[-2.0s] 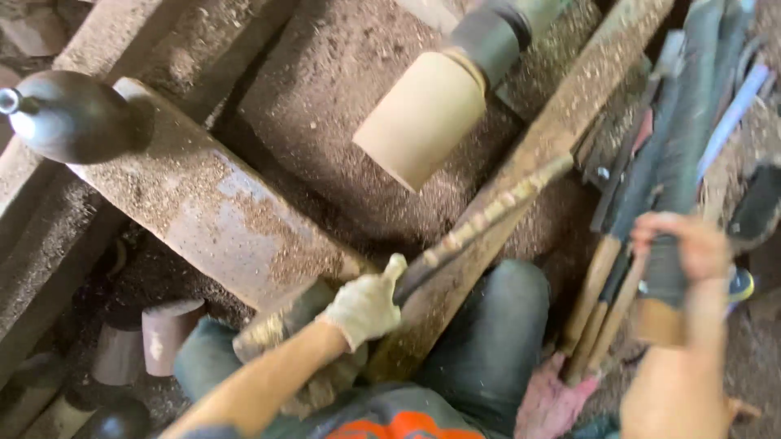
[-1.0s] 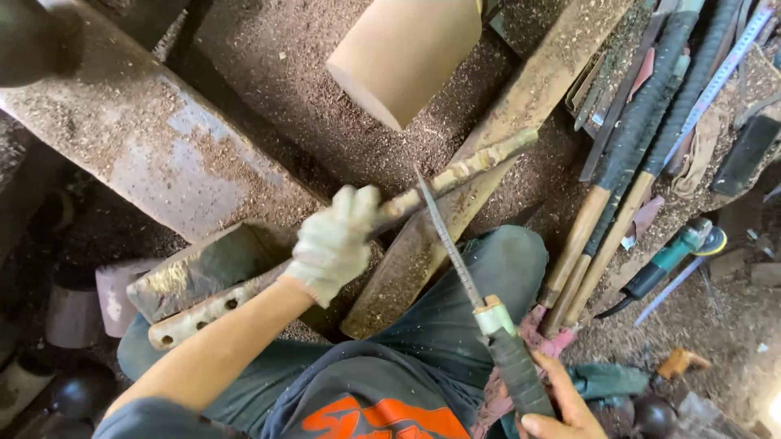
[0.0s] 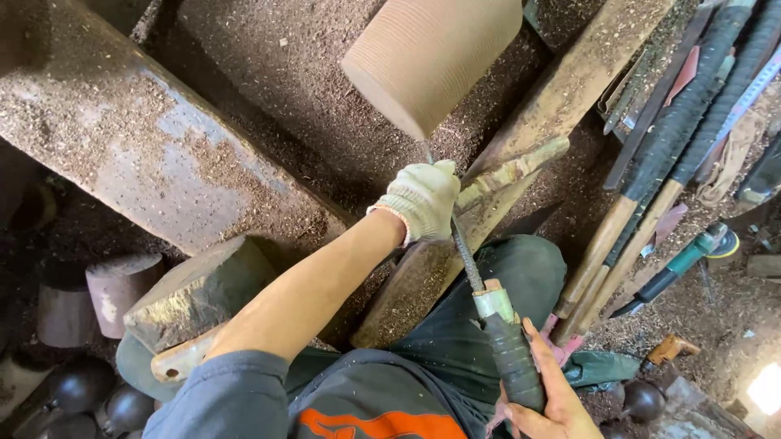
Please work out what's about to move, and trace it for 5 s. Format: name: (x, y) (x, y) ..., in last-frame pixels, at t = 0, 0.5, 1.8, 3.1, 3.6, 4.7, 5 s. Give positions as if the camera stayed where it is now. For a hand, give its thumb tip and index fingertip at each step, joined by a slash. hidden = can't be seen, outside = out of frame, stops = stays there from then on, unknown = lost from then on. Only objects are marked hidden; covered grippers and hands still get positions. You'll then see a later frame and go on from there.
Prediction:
tool rest bar with holes: (403, 226) (404, 227) (404, 229) (400, 244) stops
right hand: (510, 418)/(523, 326) (522, 412)/(526, 316) (516, 421)/(526, 327) (497, 420)/(512, 331) (506, 419)/(515, 328) (501, 413)/(509, 333) (503, 413)/(510, 332)

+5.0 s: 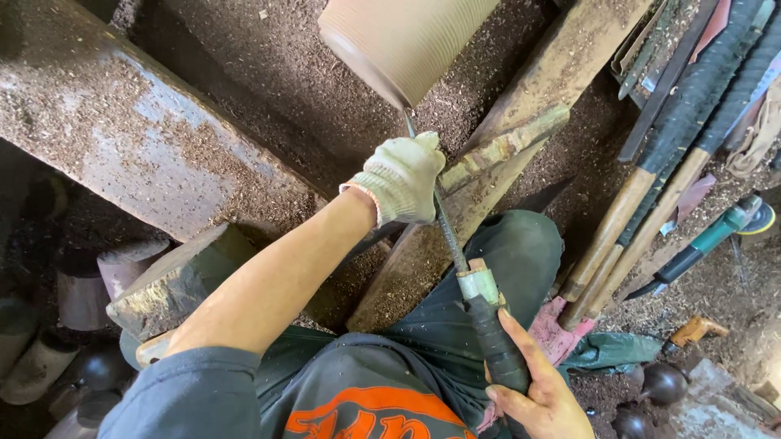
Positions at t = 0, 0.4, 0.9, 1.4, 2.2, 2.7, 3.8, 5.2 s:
tool rest bar with holes: (388, 226) (388, 226) (388, 226) (388, 227) (368, 216) (371, 225) (382, 229) (378, 227)
left hand: (422, 202)/(422, 180) (421, 205)/(422, 177) (422, 205)/(421, 183) (424, 205)/(422, 182) (409, 189)/(425, 155) (416, 207)/(410, 173) (423, 209)/(418, 184) (419, 210)/(412, 181)
right hand: (492, 399)/(502, 318) (492, 398)/(500, 311) (489, 396)/(498, 321) (489, 392)/(493, 324) (498, 401)/(497, 326) (483, 409)/(491, 329) (496, 389)/(496, 325) (495, 387)/(496, 323)

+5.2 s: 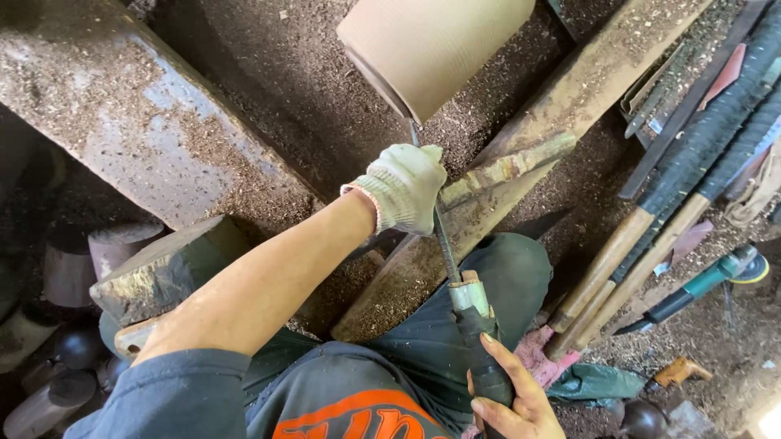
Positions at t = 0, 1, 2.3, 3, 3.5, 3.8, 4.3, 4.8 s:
tool rest bar with holes: (378, 234) (379, 237) (331, 234) (348, 230) stops
left hand: (422, 221)/(418, 192) (424, 215)/(423, 190) (418, 201)/(431, 158) (414, 202)/(415, 179) stops
right hand: (478, 407)/(485, 342) (482, 401)/(489, 331) (490, 397)/(493, 338) (470, 414)/(479, 344) (476, 406)/(483, 340) (484, 401)/(486, 337) stops

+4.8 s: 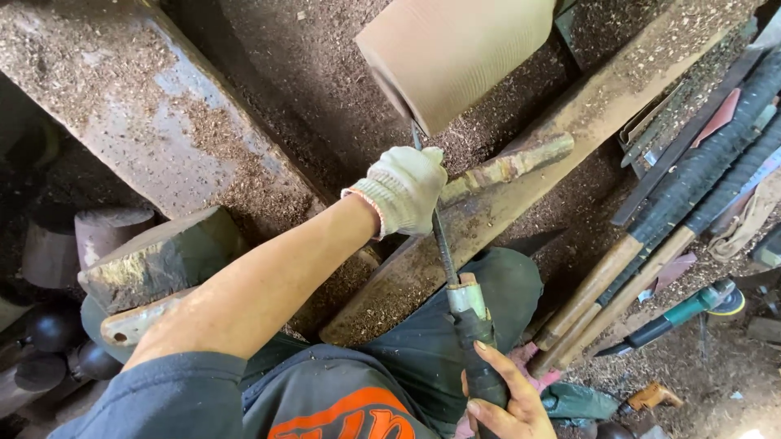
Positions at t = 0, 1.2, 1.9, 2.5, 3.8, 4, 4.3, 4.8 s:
tool rest bar with holes: (356, 237) (352, 238) (346, 235) (337, 235) stops
left hand: (422, 212)/(422, 191) (418, 213)/(416, 194) (414, 215)/(416, 194) (434, 184)/(441, 162) (427, 203)/(442, 175) (422, 210)/(439, 179) (422, 206)/(439, 175) (423, 205)/(438, 181)
right hand: (473, 411)/(482, 350) (475, 401)/(480, 340) (476, 397)/(478, 341) (488, 415)/(490, 349) (487, 401)/(491, 335) stops

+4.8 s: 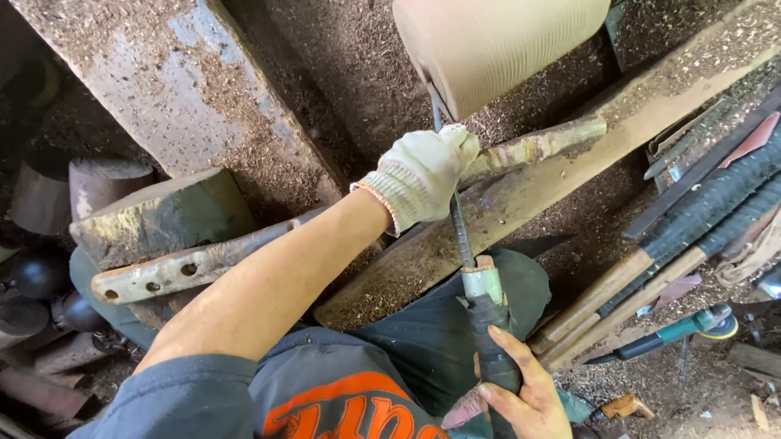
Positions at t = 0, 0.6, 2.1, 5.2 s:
long turning chisel with black wrapped handle: (484, 296) (484, 294) (484, 288) (666, 177)
right hand: (483, 394)/(493, 333) (487, 389)/(498, 329) (491, 381)/(498, 319) (668, 230)/(680, 228)

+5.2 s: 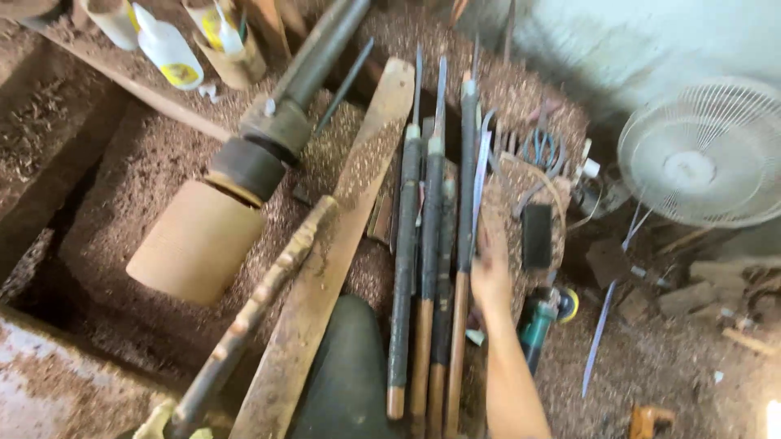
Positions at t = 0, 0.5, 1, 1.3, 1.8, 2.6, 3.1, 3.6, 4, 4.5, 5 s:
strip of measuring tape: (480, 183) (467, 214) (462, 272) (456, 272) (132, 432) (158, 304) (155, 309) (154, 306) (157, 304) (157, 304) (120, 283)
right hand: (470, 260)/(479, 254) (465, 302)/(457, 298) (473, 323)/(472, 318) (438, 381)/(441, 369) (334, 310)/(331, 309) (268, 209)/(268, 196) (270, 209)/(267, 200) (268, 210)/(264, 199) (269, 209)/(265, 198) (271, 210)/(269, 199) (264, 216)/(270, 190)

